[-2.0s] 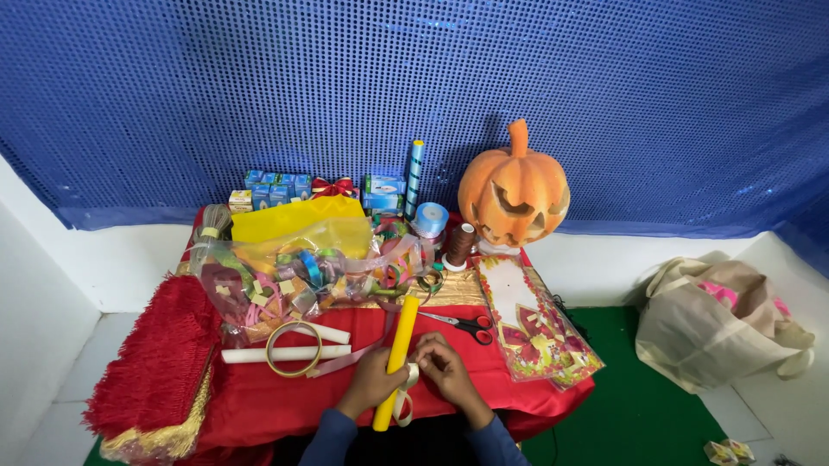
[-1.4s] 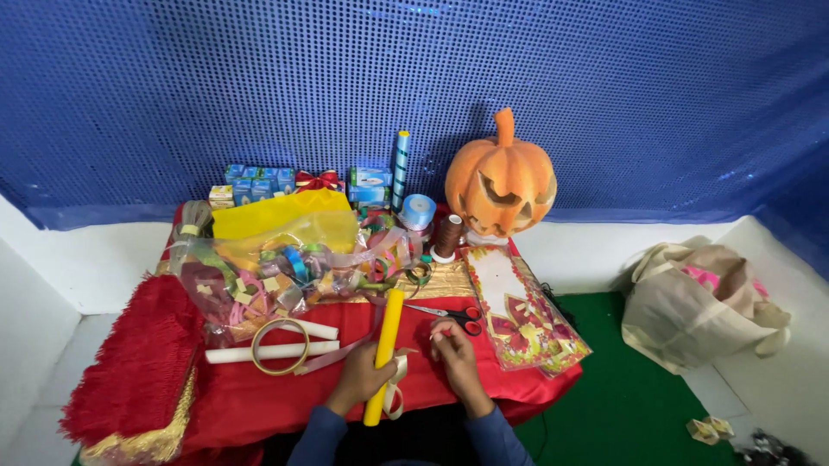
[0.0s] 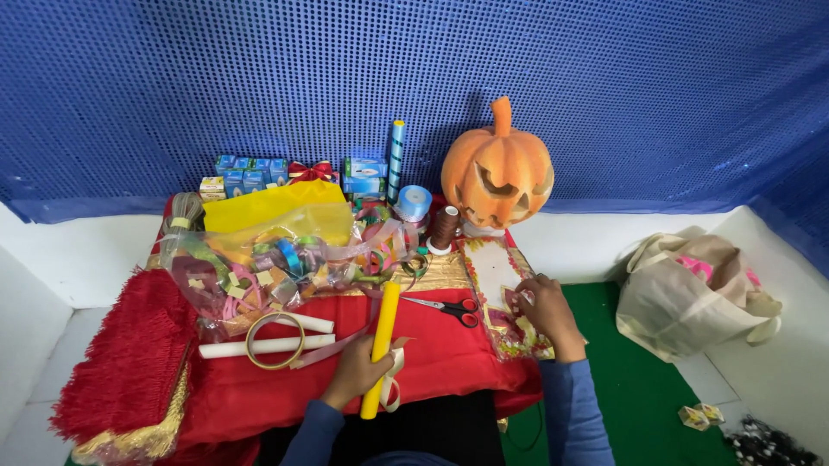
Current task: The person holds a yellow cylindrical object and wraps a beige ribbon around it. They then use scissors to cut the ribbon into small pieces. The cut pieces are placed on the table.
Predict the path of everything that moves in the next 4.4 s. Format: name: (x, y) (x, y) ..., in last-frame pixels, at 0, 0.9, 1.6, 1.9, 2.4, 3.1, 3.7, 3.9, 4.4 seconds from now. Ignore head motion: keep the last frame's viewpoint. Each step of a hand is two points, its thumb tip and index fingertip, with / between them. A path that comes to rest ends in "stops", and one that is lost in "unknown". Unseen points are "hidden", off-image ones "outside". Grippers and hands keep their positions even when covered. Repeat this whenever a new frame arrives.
beige ribbon: (392, 378) (395, 374) (395, 374) (397, 371) (416, 362) (424, 357) stops
scissors with black and red handles: (446, 307) (446, 307) (446, 307) (446, 307) (446, 307) (446, 308) (447, 310) (453, 321) (481, 346)
left hand: (392, 353)/(382, 357) (394, 352)/(388, 351) (393, 353)/(387, 354) (398, 346)/(388, 350) (394, 341)/(386, 345) (402, 341)/(386, 351) (403, 342)/(391, 337) (401, 339)/(384, 318) (312, 347)/(321, 333)
right hand: (517, 298)/(514, 293) (408, 331)/(404, 324) (401, 357)/(399, 347) (408, 343)/(408, 337) (441, 320)/(441, 316) (467, 318)/(461, 303) (462, 324)/(462, 309) (469, 340)/(466, 322) (502, 370)/(490, 356)

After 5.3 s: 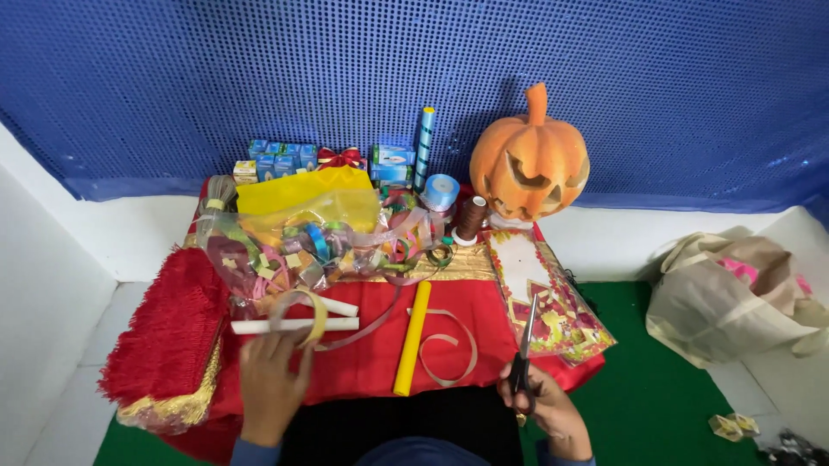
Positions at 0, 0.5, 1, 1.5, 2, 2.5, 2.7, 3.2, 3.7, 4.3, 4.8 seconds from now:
scissors with black and red handles: (523, 355) (507, 365) (482, 382) (484, 380) (490, 376) (476, 382) (468, 390) (451, 390) (469, 362) (471, 352) (464, 355)
roll of yellow tape: (298, 318) (423, 384) (430, 394) (431, 397) (426, 392) (427, 403) (420, 424) (409, 420) (422, 390) (416, 381) (414, 380)
left hand: (312, 346)/(308, 332) (425, 420)/(424, 405) (439, 429)/(437, 414) (442, 430)/(444, 418) (434, 425)/(437, 411) (437, 433)/(440, 416) (444, 448)/(440, 431) (432, 439)/(430, 424) (438, 408)/(437, 392) (414, 396)/(421, 382) (416, 395)/(422, 380)
right hand: (516, 397)/(502, 376) (483, 395)/(483, 375) (461, 399)/(464, 397) (464, 402)/(468, 405) (464, 392)/(465, 386) (456, 397)/(459, 400) (449, 412)/(455, 415) (438, 412)/(439, 412) (449, 383)/(453, 384) (450, 370)/(444, 369) (442, 377)/(443, 373)

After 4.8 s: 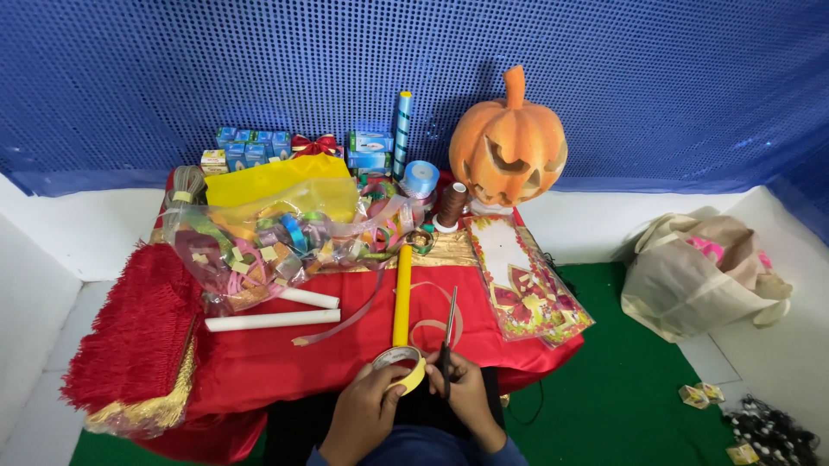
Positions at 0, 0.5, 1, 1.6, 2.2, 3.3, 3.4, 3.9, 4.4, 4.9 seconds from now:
scissors with black and red handles: (447, 343) (450, 344) (454, 347) (459, 337) (466, 382) (450, 385) stops
left hand: (400, 386)/(405, 370) (403, 385)/(407, 372) (401, 379)/(406, 365) (402, 373)/(406, 359) (399, 361)/(402, 350) stops
right hand: (426, 366)/(426, 363) (426, 368)/(431, 371) (429, 374)/(433, 377) (436, 359)/(439, 360) (451, 411)/(452, 376) (452, 427)/(453, 412) (455, 424)/(450, 413) stops

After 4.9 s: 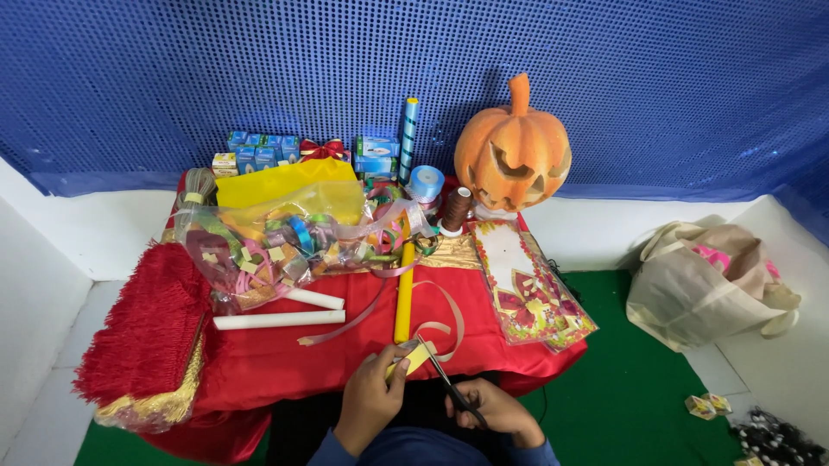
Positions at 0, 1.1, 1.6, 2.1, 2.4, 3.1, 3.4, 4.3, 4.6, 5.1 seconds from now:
scissors with black and red handles: (448, 383) (452, 366) (438, 379) (435, 382) (467, 372) (450, 373) (448, 369) (539, 329) (522, 326) (525, 315)
roll of yellow tape: (404, 359) (403, 396) (401, 416) (396, 402) (401, 414) (417, 431) (417, 433) (413, 433) stops
small piece of yellow tape: hidden (428, 340) (409, 367) (399, 364) (406, 371) (427, 389) (426, 390) hidden hidden hidden
left hand: (406, 362)/(406, 355) (397, 376)/(405, 346) (408, 377)/(399, 359) (392, 367)/(389, 363) (401, 373)/(396, 371) (420, 388)/(415, 387) (421, 391)/(416, 389) (420, 390)/(415, 386) (419, 391)/(414, 389) (414, 386)/(411, 384)
right hand: (454, 422)/(450, 415) (446, 394)/(454, 361) (446, 391)/(450, 370) (445, 397)/(446, 375) (448, 388)/(454, 376) (431, 395)/(436, 395) (429, 393)/(435, 394) (522, 342)/(523, 356) (509, 340)/(519, 356) (524, 334)/(526, 332)

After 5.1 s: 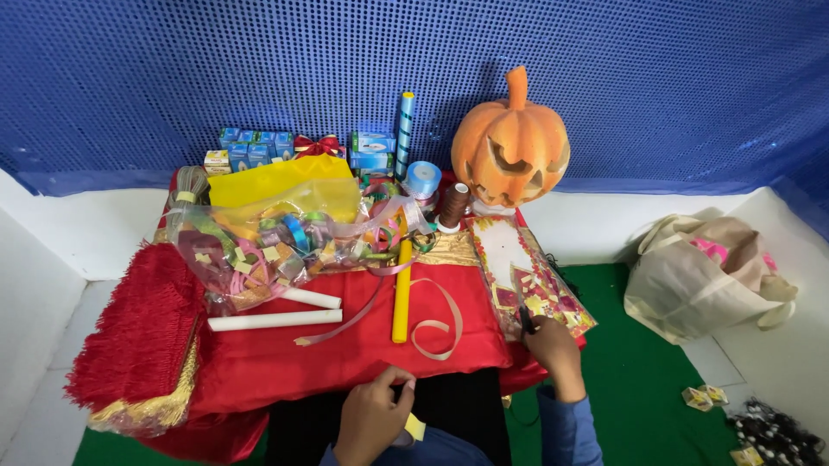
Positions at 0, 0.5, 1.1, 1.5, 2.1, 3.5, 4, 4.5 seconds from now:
scissors with black and red handles: (523, 311) (487, 340) (440, 347) (442, 349) (458, 347) (468, 379) (454, 386) (457, 383)
roll of yellow tape: (408, 428) (403, 371) (406, 380) (405, 385) (404, 384) (408, 363) stops
left hand: (412, 385)/(409, 383) (395, 381)/(406, 353) (404, 394)/(410, 361) (406, 399)/(412, 372) (414, 397)/(418, 372) (415, 367)/(414, 340) (418, 365)/(416, 341) (416, 368)/(413, 347)
right hand: (523, 330)/(524, 328) (468, 359)/(469, 356) (424, 372)/(429, 373) (424, 375)/(428, 377) (436, 381)/(439, 382) (466, 422)/(456, 389) (456, 432)/(455, 404) (459, 422)/(456, 405)

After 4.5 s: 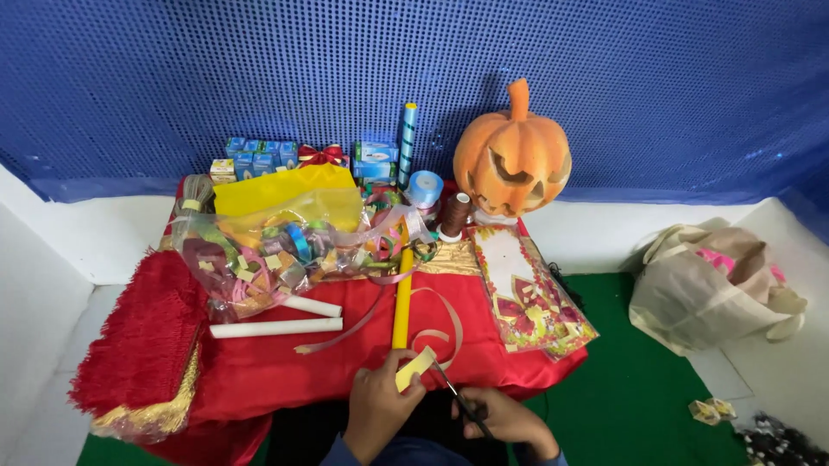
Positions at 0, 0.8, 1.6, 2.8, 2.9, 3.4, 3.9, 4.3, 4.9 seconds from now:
scissors with black and red handles: (456, 393) (453, 399) (447, 397) (447, 397) (447, 397) (447, 395) (447, 394) (447, 396) (432, 389)
roll of yellow tape: (409, 371) (408, 377) (408, 380) (407, 381) (407, 381) (407, 380) (407, 380) (406, 381) (400, 419)
right hand: (457, 434)/(454, 416) (463, 437)/(451, 426) (454, 437)/(446, 427) (450, 437)/(443, 428) (450, 439)/(442, 428) (452, 435)/(443, 428) (456, 432)/(445, 427) (448, 430)/(446, 425) (436, 416)/(440, 386)

